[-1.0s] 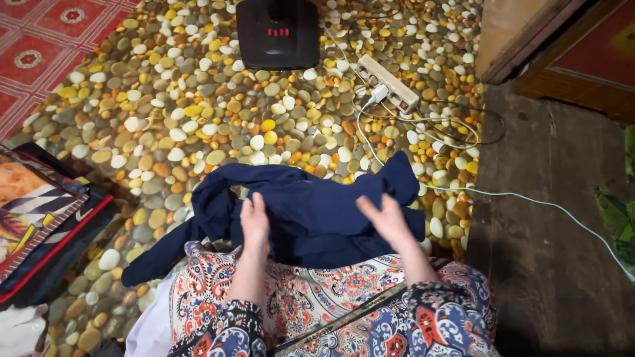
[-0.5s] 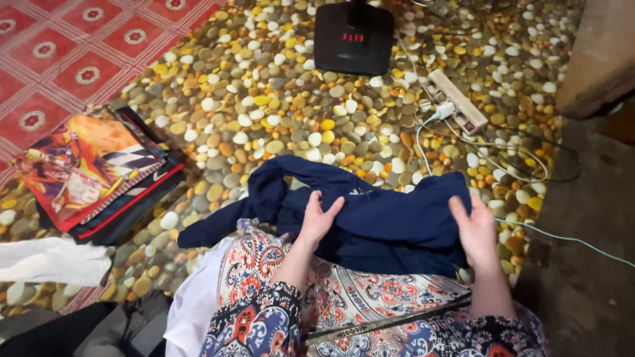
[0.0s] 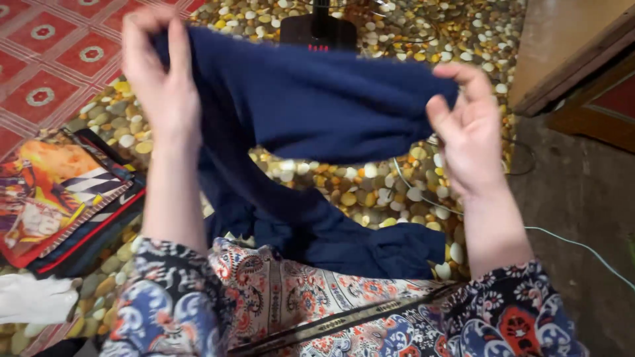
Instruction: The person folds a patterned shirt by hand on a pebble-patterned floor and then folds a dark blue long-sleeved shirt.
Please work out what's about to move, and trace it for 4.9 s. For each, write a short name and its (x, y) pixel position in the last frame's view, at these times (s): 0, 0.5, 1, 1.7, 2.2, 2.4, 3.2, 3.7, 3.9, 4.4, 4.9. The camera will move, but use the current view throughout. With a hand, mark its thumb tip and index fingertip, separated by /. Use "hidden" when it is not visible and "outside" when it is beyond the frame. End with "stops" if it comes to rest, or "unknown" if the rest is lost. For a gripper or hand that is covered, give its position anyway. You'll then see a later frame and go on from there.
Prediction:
navy garment with white lettering: (308, 104) (374, 221) (368, 229) (368, 229) (368, 229) (368, 229) (338, 228) (339, 227) (336, 225) (351, 221) (375, 224)
plain dark navy garment: (347, 250) (347, 250) (341, 267) (330, 266) (210, 261) (126, 320) (148, 294) stops
left hand: (177, 20)/(175, 28) (328, 213)/(329, 196) (331, 268)/(324, 261) (311, 245)/(313, 246) (198, 249)/(189, 241) (102, 315)/(93, 297) (326, 246)/(322, 241) (340, 272)/(345, 244) (354, 249)/(345, 221) (321, 233)/(320, 217) (255, 208)/(255, 195)
right hand: (428, 100)/(440, 66) (477, 211)/(476, 199) (368, 263)/(361, 230) (355, 284)/(349, 251) (254, 250)/(250, 245) (192, 291)/(189, 291) (364, 245)/(361, 240) (351, 249)/(357, 232) (362, 242)/(358, 219) (410, 220)/(410, 217) (491, 219)/(494, 211)

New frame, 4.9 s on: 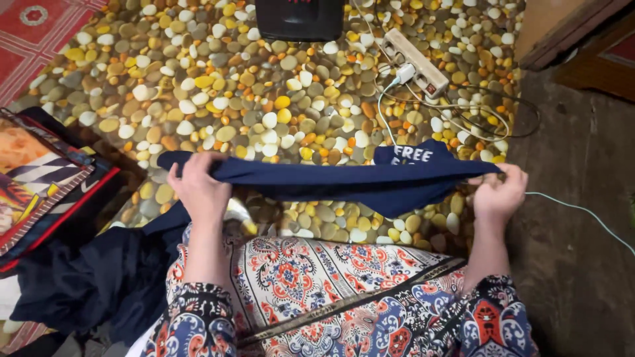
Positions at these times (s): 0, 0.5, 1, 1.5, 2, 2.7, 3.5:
navy garment with white lettering: (362, 181) (361, 186) (362, 186) (363, 189) (357, 185) (351, 203) (368, 198)
left hand: (223, 171)/(221, 155) (224, 160)/(221, 174) (220, 157)/(211, 182) (232, 164)/(225, 142) (193, 152)/(179, 143) (167, 166)/(186, 174) (324, 199)/(320, 191)
right hand: (489, 172)/(494, 164) (502, 180)/(501, 183) (492, 181)/(491, 183) (494, 180)/(490, 182) (489, 180)/(483, 174) (390, 215)/(393, 205) (344, 207)/(344, 180)

